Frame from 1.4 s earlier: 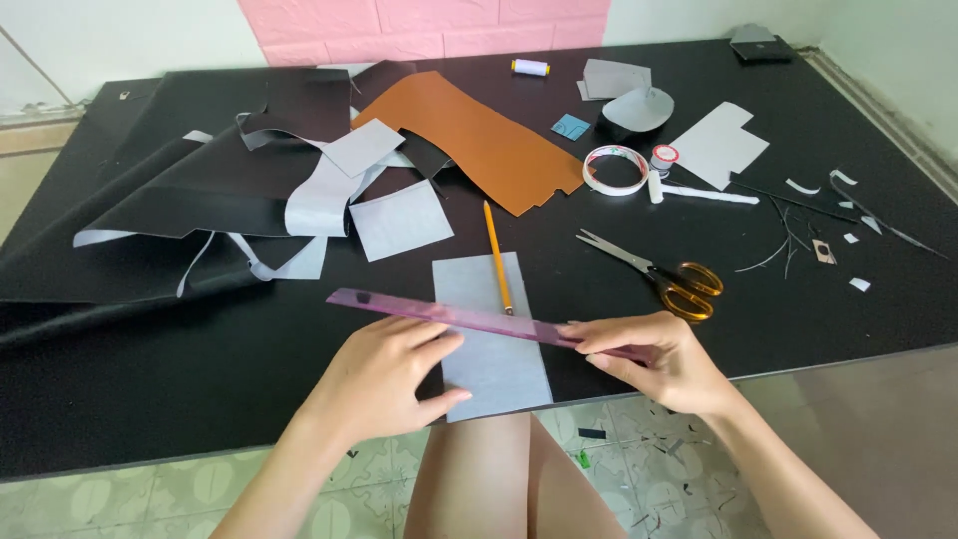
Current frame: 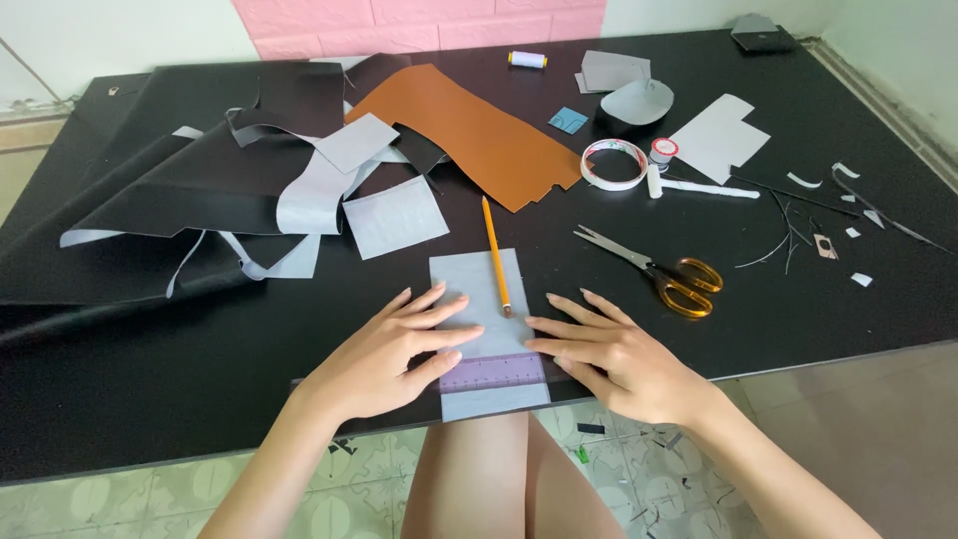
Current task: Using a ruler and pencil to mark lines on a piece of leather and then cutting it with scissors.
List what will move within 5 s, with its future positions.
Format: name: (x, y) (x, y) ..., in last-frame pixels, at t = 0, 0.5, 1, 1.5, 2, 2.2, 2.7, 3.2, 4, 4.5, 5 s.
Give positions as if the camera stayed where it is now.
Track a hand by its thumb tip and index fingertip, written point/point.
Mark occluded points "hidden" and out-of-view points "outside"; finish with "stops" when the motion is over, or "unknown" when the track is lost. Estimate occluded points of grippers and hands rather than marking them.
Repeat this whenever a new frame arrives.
translucent purple ruler: (469, 374) (464, 391) stops
orange pencil: (495, 256) (495, 256) (495, 256) (495, 256) (495, 256) (495, 256) (494, 253) (507, 264) (615, 317) (579, 339) (545, 407)
left hand: (458, 356)/(482, 338) (470, 391)/(479, 338) (467, 400)/(479, 338) stops
right hand: (560, 357)/(529, 351) (562, 375)/(519, 377) (562, 374)/(518, 381) (562, 373)/(515, 380) (563, 374)/(518, 380) (566, 368)/(516, 368) (484, 253)/(499, 242) (509, 259)/(527, 279) (580, 290)/(585, 325) (578, 297)/(524, 321) (465, 401)/(503, 419)

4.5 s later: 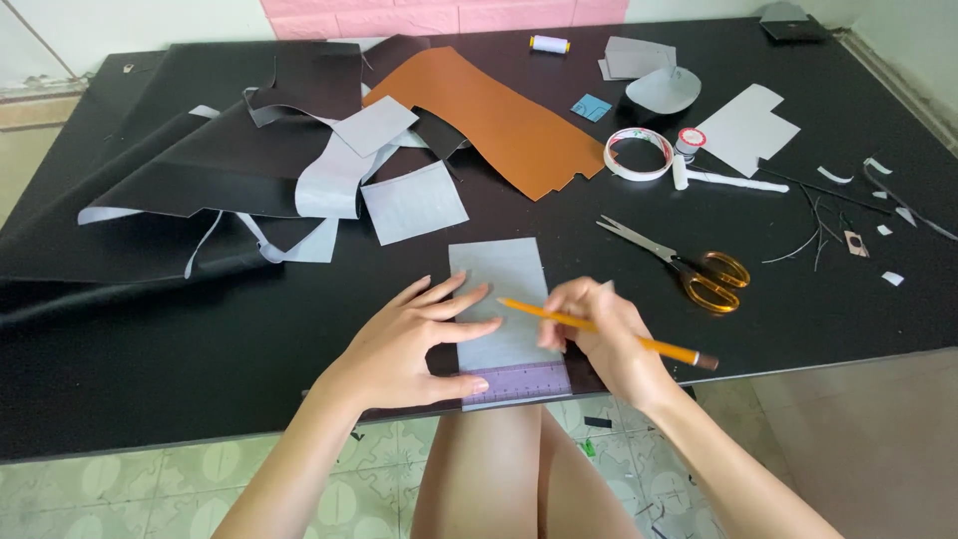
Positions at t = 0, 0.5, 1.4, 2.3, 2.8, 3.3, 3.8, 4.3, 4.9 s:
orange pencil: (606, 331) (570, 399) (669, 408) (698, 394) (695, 392) (654, 375) (590, 380) (565, 383) (616, 376)
right hand: (606, 288)/(548, 311) (488, 391)/(526, 410) (581, 385)/(611, 411) (610, 374)/(633, 404) (607, 378)/(625, 401) (573, 377)/(590, 396) (517, 386)/(540, 399) (487, 396)/(510, 404) (533, 387)/(555, 404)

